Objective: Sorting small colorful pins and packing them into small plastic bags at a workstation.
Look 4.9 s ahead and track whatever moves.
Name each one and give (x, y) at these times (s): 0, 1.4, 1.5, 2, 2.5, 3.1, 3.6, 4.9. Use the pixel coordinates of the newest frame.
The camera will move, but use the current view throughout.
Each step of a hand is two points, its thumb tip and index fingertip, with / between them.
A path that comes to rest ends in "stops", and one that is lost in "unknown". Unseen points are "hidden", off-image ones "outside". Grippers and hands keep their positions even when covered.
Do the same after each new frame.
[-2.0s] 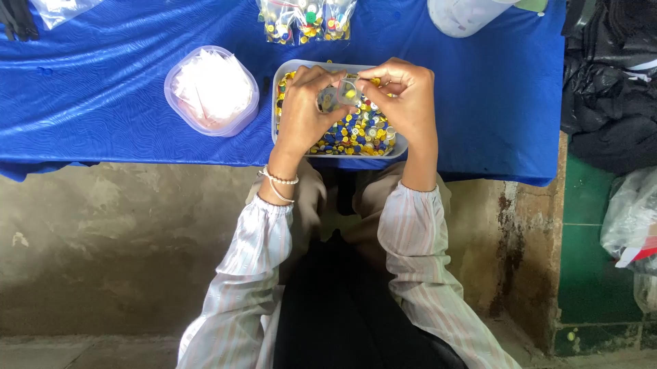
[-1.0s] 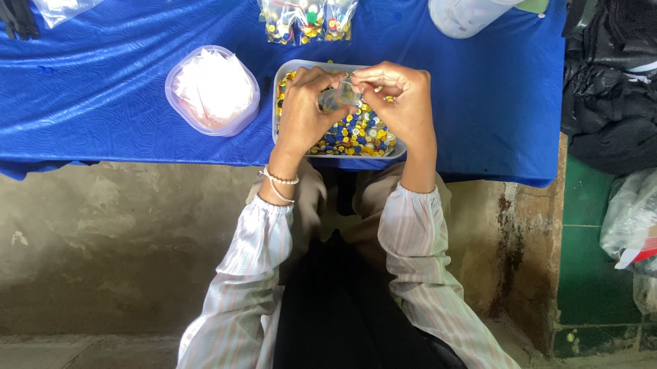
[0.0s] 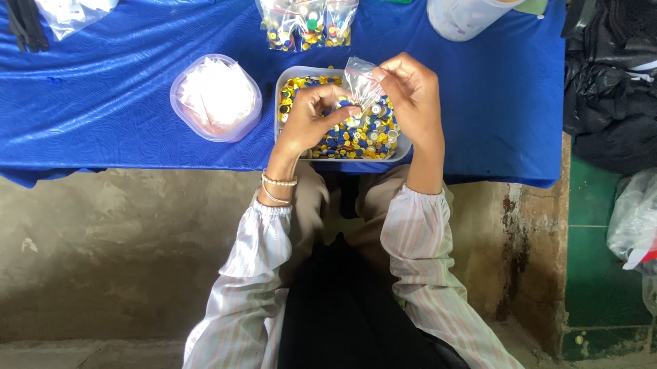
small clear zip bag of buttons: (360, 85) (349, 42) (338, 13) (309, 22) (310, 30) stops
left hand: (358, 109)/(352, 107) (340, 37)/(350, 43) (333, 14)/(329, 25) (304, 12)/(314, 9) (222, 33)/(209, 32) (210, 110)/(198, 94) (214, 111)/(201, 90) (249, 73)/(244, 67)
right hand: (376, 70)/(378, 83) (409, 50)/(410, 46) (415, 48)/(412, 46) (411, 50)/(412, 47) (409, 55)/(407, 53) (393, 57)/(392, 54) (394, 58)/(394, 56) (372, 69)/(367, 66)

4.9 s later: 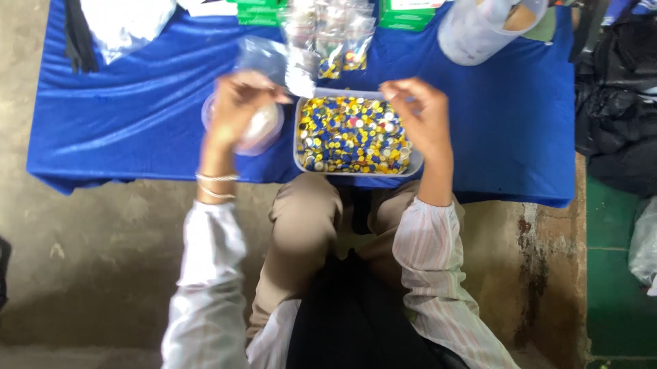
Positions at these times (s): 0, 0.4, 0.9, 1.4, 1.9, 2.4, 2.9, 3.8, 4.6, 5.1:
small clear zip bag of buttons: (275, 66) (387, 95) (374, 104) (391, 112) (381, 122) (367, 111) (366, 113) (360, 113) (368, 111) (341, 97)
left hand: (276, 93)/(272, 88) (362, 80)/(372, 84) (350, 82)/(352, 87) (368, 90)/(368, 103) (401, 150)/(391, 87) (369, 121)/(361, 106) (374, 116)/(359, 112) (336, 121)/(338, 93) (382, 112)/(370, 104) (366, 105)/(337, 71)
right hand: (386, 90)/(382, 88) (393, 101)/(388, 101) (389, 109)/(389, 109) (412, 117)/(414, 114) (383, 124)/(411, 136) (385, 113)/(382, 103) (377, 111)/(373, 108) (377, 119)/(382, 110) (376, 110)/(377, 110) (342, 153)/(357, 152)

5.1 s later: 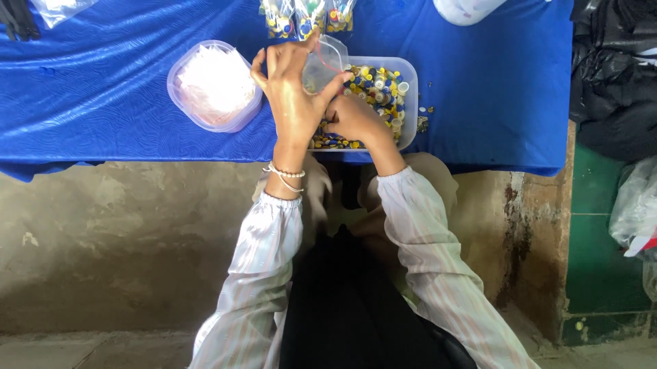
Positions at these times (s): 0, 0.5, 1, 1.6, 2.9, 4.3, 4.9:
small clear zip bag of buttons: (324, 65) (334, 77) (351, 95) (351, 97) (319, 53) (350, 97) (350, 96)
left hand: (353, 74)/(319, 33) (361, 91)/(338, 47) (364, 119)/(359, 77) (364, 120)/(356, 82) (340, 64)/(316, 45) (368, 116)/(356, 82) (363, 116)/(352, 81)
right hand: (328, 128)/(344, 126) (365, 95)/(364, 85) (371, 98)/(373, 89) (374, 83)/(364, 78) (319, 133)/(318, 119) (364, 80)/(371, 74) (378, 74)/(367, 70)

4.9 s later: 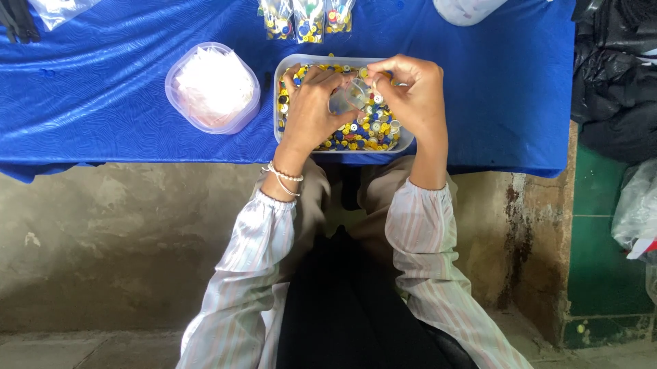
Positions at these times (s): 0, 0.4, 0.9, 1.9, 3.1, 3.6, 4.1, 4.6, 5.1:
small clear zip bag of buttons: (349, 96) (347, 95) (348, 93) (318, 53) (347, 91) (347, 92) (349, 94) (349, 90) (328, 60)
left hand: (363, 116)/(352, 81) (360, 115)/(349, 80) (358, 113)/(348, 83) (338, 64)/(308, 33) (359, 108)/(352, 72) (359, 110)/(352, 73) (364, 113)/(353, 78) (363, 108)/(345, 91) (347, 70)/(325, 41)
right hand: (377, 74)/(366, 70) (369, 80)/(360, 72) (372, 81)/(357, 74) (308, 123)/(306, 121) (367, 90)/(382, 82) (363, 93)/(367, 79) (379, 82)/(362, 73) (381, 73)/(362, 69) (311, 126)/(309, 115)

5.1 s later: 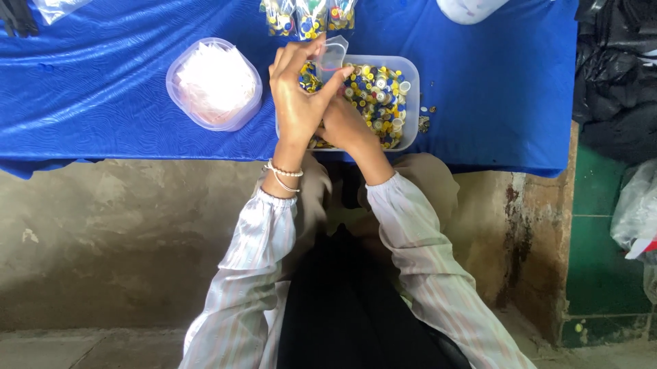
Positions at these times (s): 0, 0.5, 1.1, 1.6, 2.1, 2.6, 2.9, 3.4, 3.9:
small clear zip bag of buttons: (331, 57) (331, 57) (350, 92) (351, 92) (349, 93) (349, 95) (349, 83) (359, 64) (361, 72)
left hand: (349, 67)/(327, 38) (350, 69)/(327, 36) (364, 111)/(357, 77) (366, 111)/(356, 78) (363, 112)/(355, 78) (364, 113)/(351, 88) (365, 94)/(348, 85) (349, 68)/(349, 76) (365, 92)/(365, 69)
right hand: (311, 124)/(310, 112) (338, 115)/(338, 112) (368, 82)/(373, 67) (361, 81)/(367, 77) (370, 82)/(366, 77) (365, 81)/(358, 75) (377, 71)/(366, 63) (364, 80)/(363, 72) (370, 65)/(366, 64)

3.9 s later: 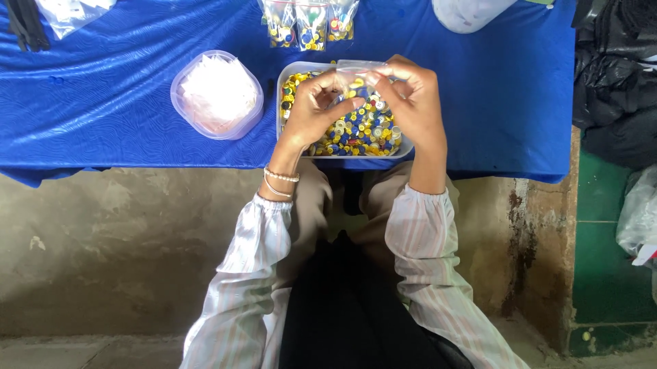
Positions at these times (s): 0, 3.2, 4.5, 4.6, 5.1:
small clear zip bag of buttons: (358, 82) outside stops
empty clear zip bag: hidden hidden (351, 44) (369, 42) (375, 87)
right hand: (367, 75)/(364, 74) (437, 39)/(433, 45) (375, 75)/(369, 76) (382, 69)/(380, 76) (371, 79)/(373, 95)

